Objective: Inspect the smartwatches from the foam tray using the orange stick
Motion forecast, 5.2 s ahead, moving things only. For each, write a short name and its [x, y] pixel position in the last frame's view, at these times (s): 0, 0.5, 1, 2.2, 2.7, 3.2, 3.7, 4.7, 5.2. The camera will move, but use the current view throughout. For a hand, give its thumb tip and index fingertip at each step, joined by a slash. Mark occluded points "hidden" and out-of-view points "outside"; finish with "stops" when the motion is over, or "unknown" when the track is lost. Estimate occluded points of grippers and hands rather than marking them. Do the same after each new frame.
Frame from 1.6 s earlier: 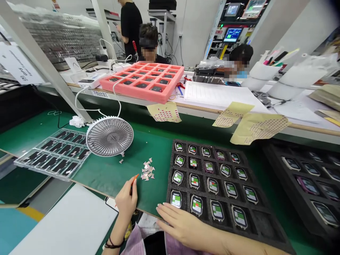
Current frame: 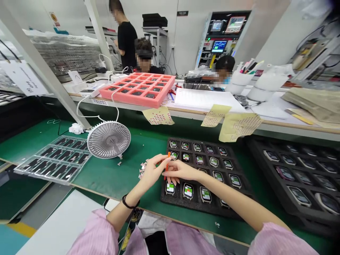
orange stick: [167, 164] [194, 143] [185, 144] [210, 147] [206, 147] [208, 148] [210, 152] [211, 145] [202, 148]
silver smartwatch: [173, 144] [174, 144] [173, 143] [179, 146] [179, 145] [186, 142] [193, 143] [189, 144] [187, 149]
silver smartwatch: [185, 145] [185, 145] [184, 145] [201, 147] [201, 147] [203, 145] [203, 145] [204, 145] [200, 146]
left hand: [170, 159]/[174, 160] [174, 146]/[174, 140] [176, 143]/[175, 140] [180, 149]/[180, 144] [179, 153]/[180, 144] [186, 141]/[187, 143] [193, 143]/[196, 148] [193, 146]/[192, 145] [193, 158]/[189, 145]
right hand: [162, 174]/[163, 177] [184, 143]/[185, 141] [180, 140]/[181, 139] [202, 144]/[198, 143] [198, 147]/[197, 143] [198, 147]/[197, 145] [201, 151]/[198, 143] [199, 146]/[197, 138] [192, 157]/[194, 150]

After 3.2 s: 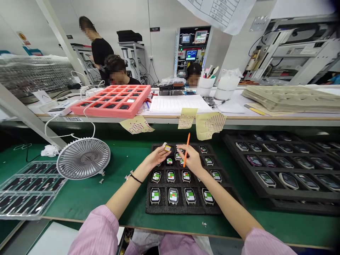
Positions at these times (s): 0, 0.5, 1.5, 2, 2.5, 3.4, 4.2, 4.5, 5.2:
orange stick: [186, 150] [186, 154] [189, 147] [184, 151] [187, 146] [188, 147] [188, 148] [188, 149] [210, 133]
silver smartwatch: [167, 147] [172, 148] [168, 149] [168, 154] [173, 146] [172, 146] [173, 146] [172, 146] [173, 139]
silver smartwatch: [179, 148] [176, 149] [180, 149] [180, 149] [185, 145] [180, 147] [181, 147] [181, 147] [200, 131]
left hand: [166, 147]/[168, 148] [172, 148]/[175, 152] [171, 151]/[172, 150] [173, 162]/[169, 150] [175, 148]/[174, 141] [176, 146]/[176, 143] [172, 141]/[175, 141] [171, 141]/[174, 139] [177, 145]/[175, 130]
right hand: [178, 151]/[176, 149] [179, 154]/[174, 147] [178, 150]/[176, 142] [175, 161]/[177, 154] [180, 150]/[182, 143] [182, 150]/[179, 143] [183, 149]/[180, 143] [182, 148]/[180, 144] [198, 142]/[197, 127]

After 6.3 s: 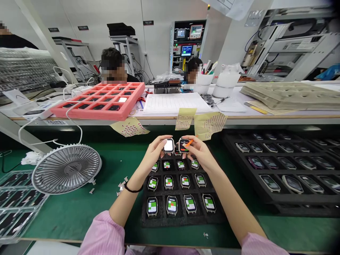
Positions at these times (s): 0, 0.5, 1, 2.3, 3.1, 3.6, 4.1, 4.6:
left hand: [168, 140]/[172, 137] [168, 141]/[173, 137] [169, 142]/[173, 138] [170, 141]/[173, 139] [173, 143]/[173, 143] [176, 152]/[174, 141] [174, 143]/[173, 146] [173, 149]/[173, 135]

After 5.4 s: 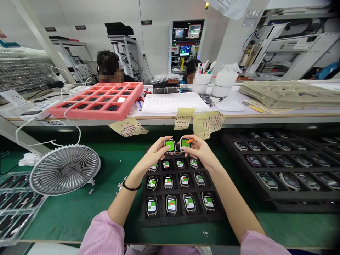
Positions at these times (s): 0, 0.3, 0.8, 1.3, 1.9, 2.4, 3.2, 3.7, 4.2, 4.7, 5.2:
orange stick: [189, 142] [187, 142] [189, 142] [189, 141] [187, 146] [185, 151] [188, 155] [234, 170] [234, 175] [229, 170] [224, 159]
silver smartwatch: [170, 146] [169, 145] [168, 145] [168, 144] [175, 151] [173, 156] [176, 160] [174, 159] [174, 160] [175, 160] [174, 155]
silver smartwatch: [185, 145] [182, 144] [185, 144] [185, 145] [182, 152] [180, 156] [183, 159] [182, 157] [182, 158] [183, 157] [181, 154]
left hand: [171, 145]/[173, 137] [170, 145]/[172, 136] [169, 143]/[171, 136] [169, 144]/[171, 135] [177, 159]/[178, 145] [177, 160]/[181, 146] [183, 165]/[186, 151] [179, 166]/[183, 148] [178, 166]/[182, 149] [178, 167]/[183, 149] [175, 161]/[180, 146]
right hand: [181, 148]/[182, 138] [182, 148]/[180, 137] [182, 146]/[181, 137] [184, 142]/[181, 137] [179, 143]/[175, 143] [178, 155]/[173, 146] [179, 163]/[173, 148] [234, 166]/[204, 170] [220, 166]/[198, 167] [219, 164]/[199, 168] [217, 152]/[200, 155]

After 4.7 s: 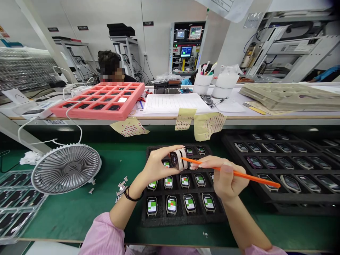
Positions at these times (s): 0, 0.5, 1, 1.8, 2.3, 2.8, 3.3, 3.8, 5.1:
orange stick: [231, 171] [225, 160] [197, 154] [203, 149] [170, 149] [194, 144] [193, 145] [192, 146] [194, 143]
silver smartwatch: [176, 160] [175, 155] [176, 155] [167, 144] [153, 154] [154, 154] [154, 154] [154, 154] hidden
silver smartwatch: [184, 158] [182, 154] [183, 150] [185, 147] [166, 151] [165, 151] [164, 151] hidden hidden
silver smartwatch: hidden hidden hidden hidden hidden [177, 151] [180, 149] [174, 146] [169, 148]
purple smartwatch: [190, 151] [190, 151] [190, 151] [190, 151] [190, 151] [190, 151] [190, 151] [189, 150] [183, 146]
left hand: [179, 167]/[184, 150] [176, 161]/[181, 146] [184, 166]/[180, 145] [174, 152]/[168, 136] [156, 158]/[157, 149] [176, 150]/[175, 150] [182, 150]/[179, 147] [175, 140]/[176, 142] [171, 145]/[174, 141]
right hand: [220, 165]/[200, 169] [218, 153]/[201, 156] [180, 155]/[195, 157] [188, 149]/[202, 154] [164, 150]/[168, 150] [186, 148]/[189, 146] [184, 144]/[184, 142] [187, 146]/[185, 144] [185, 147]/[181, 141]

